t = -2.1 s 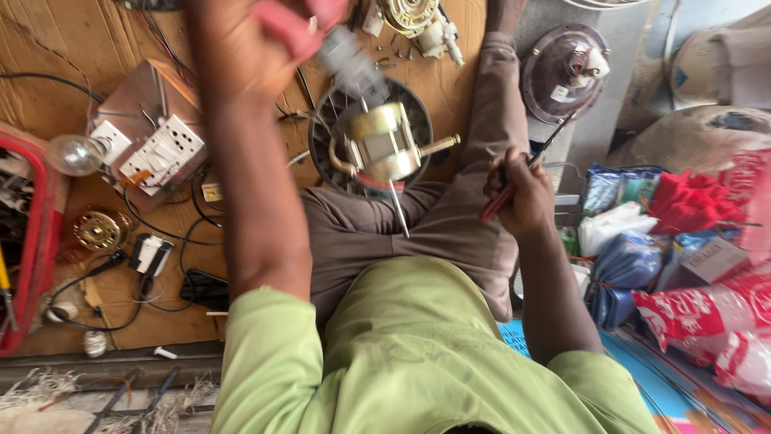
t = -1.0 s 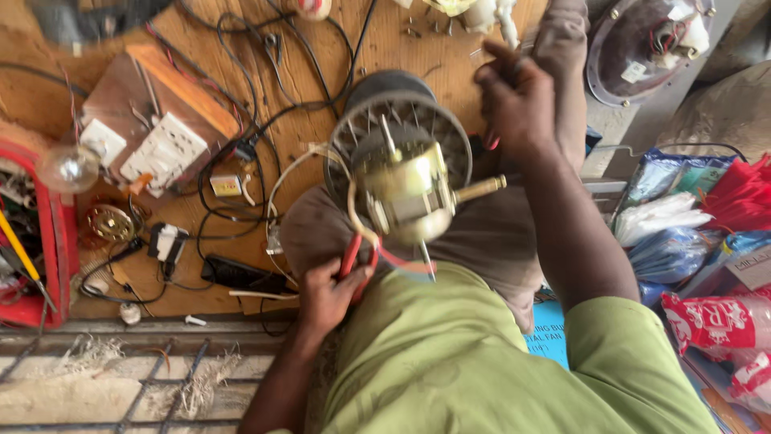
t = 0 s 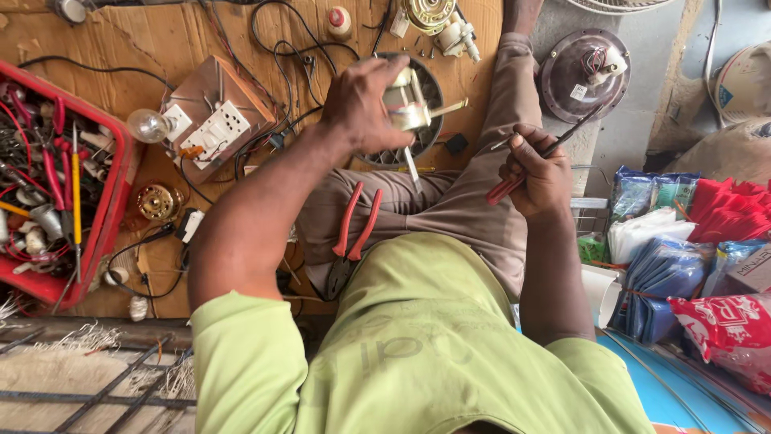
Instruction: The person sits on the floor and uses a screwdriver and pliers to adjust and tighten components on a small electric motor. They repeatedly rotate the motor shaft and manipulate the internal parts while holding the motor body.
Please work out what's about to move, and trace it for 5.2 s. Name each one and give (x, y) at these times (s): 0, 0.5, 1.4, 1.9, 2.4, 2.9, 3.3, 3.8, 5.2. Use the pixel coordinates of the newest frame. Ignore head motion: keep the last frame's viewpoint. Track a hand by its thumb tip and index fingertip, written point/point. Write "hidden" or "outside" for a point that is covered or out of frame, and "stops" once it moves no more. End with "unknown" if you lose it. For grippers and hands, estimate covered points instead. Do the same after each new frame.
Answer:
brass-coloured electric fan motor: (401, 104) (418, 86) (411, 85) (401, 147) (386, 136) (403, 100) (400, 102) (393, 123) (378, 122)
red-handled screwdriver: (538, 157) (500, 146) (447, 129) (463, 128) (437, 160) (426, 163) (499, 184) (458, 133) (444, 79)
long thin metal screw: (500, 143) (444, 123) hidden hidden hidden hidden hidden hidden hidden
left hand: (410, 135)/(402, 56) (415, 55)/(414, 64) (410, 57)/(408, 67) (424, 120)/(406, 121) (400, 81)/(389, 97) (429, 128)/(372, 64) (415, 146)/(363, 54) (384, 137)/(354, 100) (380, 144)/(345, 95)
right hand: (517, 140)/(521, 131) (461, 129)/(467, 122) (431, 133)/(427, 116) (429, 185)/(442, 99) (407, 163)/(413, 118) (404, 139)/(413, 132) (471, 176)/(467, 171) (434, 161)/(430, 136) (421, 88)/(425, 84)

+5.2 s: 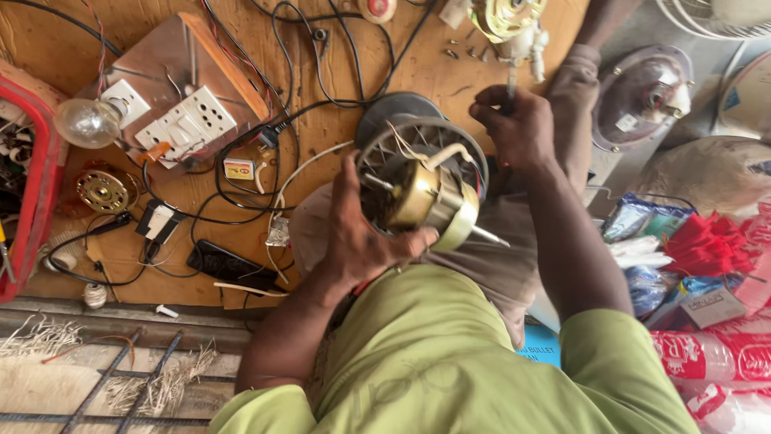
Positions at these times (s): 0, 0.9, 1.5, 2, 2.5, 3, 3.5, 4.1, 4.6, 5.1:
brass-coloured electric fan motor: (434, 207) (449, 228) (449, 228) (457, 227) (462, 226) (459, 231) (447, 212) (452, 211) (466, 219) (460, 228)
red-handled screwdriver: (511, 106) (516, 302) (574, 261) (541, 238) (536, 232) (537, 231) (519, 237) (523, 238) (536, 246) (542, 247)
left hand: (431, 237)/(399, 172) (481, 340)/(495, 334) (403, 189)/(400, 170) (445, 162)/(446, 149) (451, 164)/(450, 152) (463, 161)/(464, 148) (454, 145)/(460, 133) (450, 151)/(461, 142) (458, 160)/(468, 146) (457, 168)/(470, 156)
right hand: (477, 109)/(484, 103) (490, 304)/(480, 296) (570, 287)/(584, 252) (552, 256)/(553, 236) (555, 244)/(545, 228) (539, 252)/(544, 232) (519, 262)/(530, 242) (520, 263)/(534, 243) (547, 253)/(533, 244) (543, 262)/(547, 234)

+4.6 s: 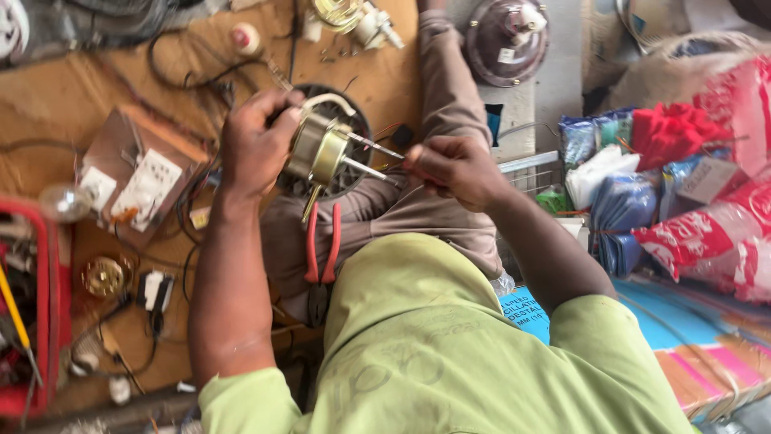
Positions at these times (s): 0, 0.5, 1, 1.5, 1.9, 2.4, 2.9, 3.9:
red-handled screwdriver: (406, 158) (403, 152) (405, 153) (402, 159) (405, 142) (403, 145) (399, 151) (404, 142)
left hand: (293, 113)/(298, 101) (292, 117)/(299, 106) (294, 115)/(304, 108) (298, 103)/(305, 95) (296, 99)/(304, 94) (293, 97)/(302, 95) (292, 98)/(299, 94) (295, 110)/(301, 101)
right hand: (412, 156)/(408, 161) (406, 161)/(405, 143) (408, 165)/(409, 159) (409, 143)/(406, 172) (409, 152)/(408, 140) (409, 150)/(403, 139) (407, 148)/(399, 157) (408, 152)/(408, 141)

